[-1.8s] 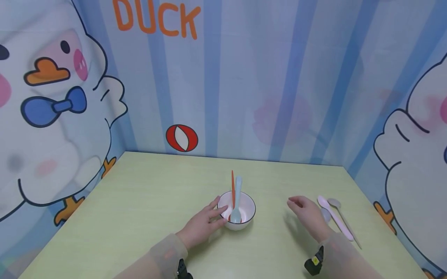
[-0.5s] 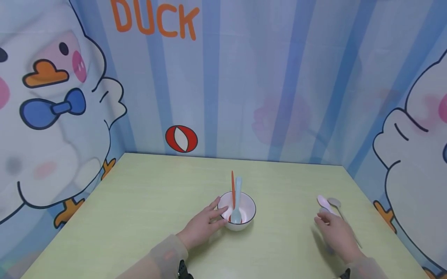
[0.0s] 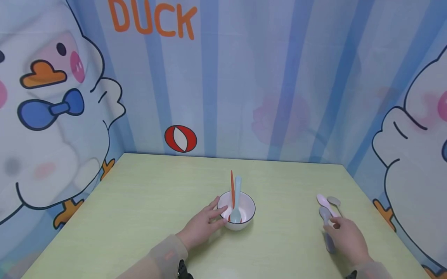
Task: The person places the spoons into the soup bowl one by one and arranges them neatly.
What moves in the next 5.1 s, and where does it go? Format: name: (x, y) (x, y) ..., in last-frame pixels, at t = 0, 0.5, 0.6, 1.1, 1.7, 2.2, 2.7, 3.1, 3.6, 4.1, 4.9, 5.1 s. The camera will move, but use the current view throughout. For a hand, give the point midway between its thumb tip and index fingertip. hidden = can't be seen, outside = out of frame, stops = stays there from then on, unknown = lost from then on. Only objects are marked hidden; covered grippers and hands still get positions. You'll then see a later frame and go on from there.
lavender-gray plastic spoon: (327, 228) (327, 228) (325, 227) (315, 226) (304, 224) (293, 222) (284, 220) (278, 217) stops
right hand: (318, 216) (317, 224) (315, 223) (308, 220) (298, 219) (288, 217) (279, 215) (273, 213) (268, 211) (268, 215) (275, 212) (276, 213)

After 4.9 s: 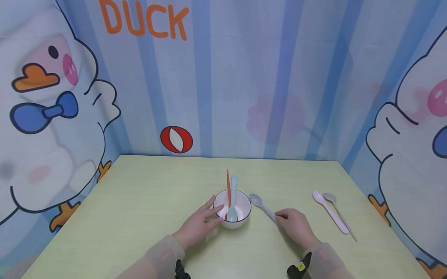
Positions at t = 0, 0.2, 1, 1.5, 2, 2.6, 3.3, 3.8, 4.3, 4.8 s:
lavender-gray plastic spoon: (268, 212) (269, 212) (270, 212) (269, 212) (272, 209) (277, 204) (278, 205) (278, 204) (278, 190) (271, 181)
right hand: (271, 210) (272, 210) (273, 217) (274, 217) (276, 210) (282, 202) (286, 197) (288, 193) (289, 179) (282, 170)

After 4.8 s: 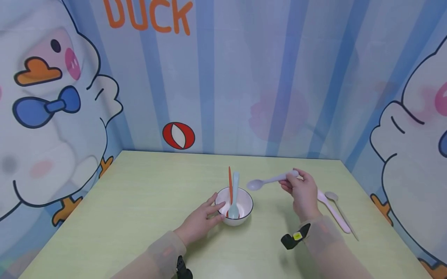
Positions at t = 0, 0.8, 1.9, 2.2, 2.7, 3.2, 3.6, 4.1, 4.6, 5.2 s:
lavender-gray plastic spoon: (273, 179) (253, 186) (241, 194) stops
right hand: (284, 168) (261, 168) (244, 173) (242, 174) (242, 175) (249, 175) (253, 178) (257, 182) (261, 185) (271, 190)

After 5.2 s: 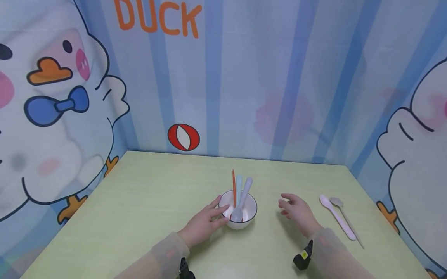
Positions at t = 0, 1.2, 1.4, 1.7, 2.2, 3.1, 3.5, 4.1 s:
pink plastic spoon: (337, 216) (337, 216) (337, 216) (337, 216) (337, 216) (335, 218) (333, 218) (324, 218)
right hand: (275, 193) (307, 200) (313, 200) (321, 202) (330, 206) (325, 213) (320, 213) (312, 211)

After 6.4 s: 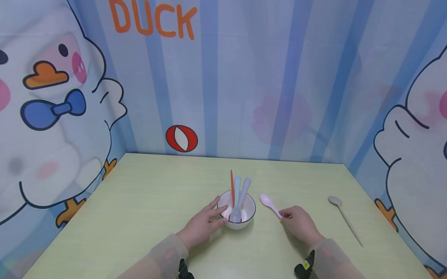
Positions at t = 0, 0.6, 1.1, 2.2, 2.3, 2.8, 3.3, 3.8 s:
right hand: (275, 211) (270, 211) (269, 210) (275, 218) (276, 219) (277, 221) stops

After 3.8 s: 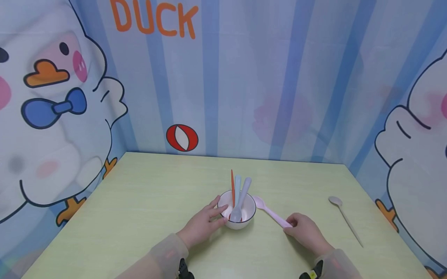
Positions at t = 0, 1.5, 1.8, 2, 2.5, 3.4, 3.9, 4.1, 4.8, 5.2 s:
pink plastic spoon: (273, 214) (278, 210) (279, 207) (279, 206) (279, 204) (285, 199) (287, 189) (284, 187) (267, 188) (257, 194)
right hand: (280, 221) (286, 209) (287, 204) (288, 202) (289, 199) (297, 188) (299, 179) (297, 176) (279, 175) (268, 177)

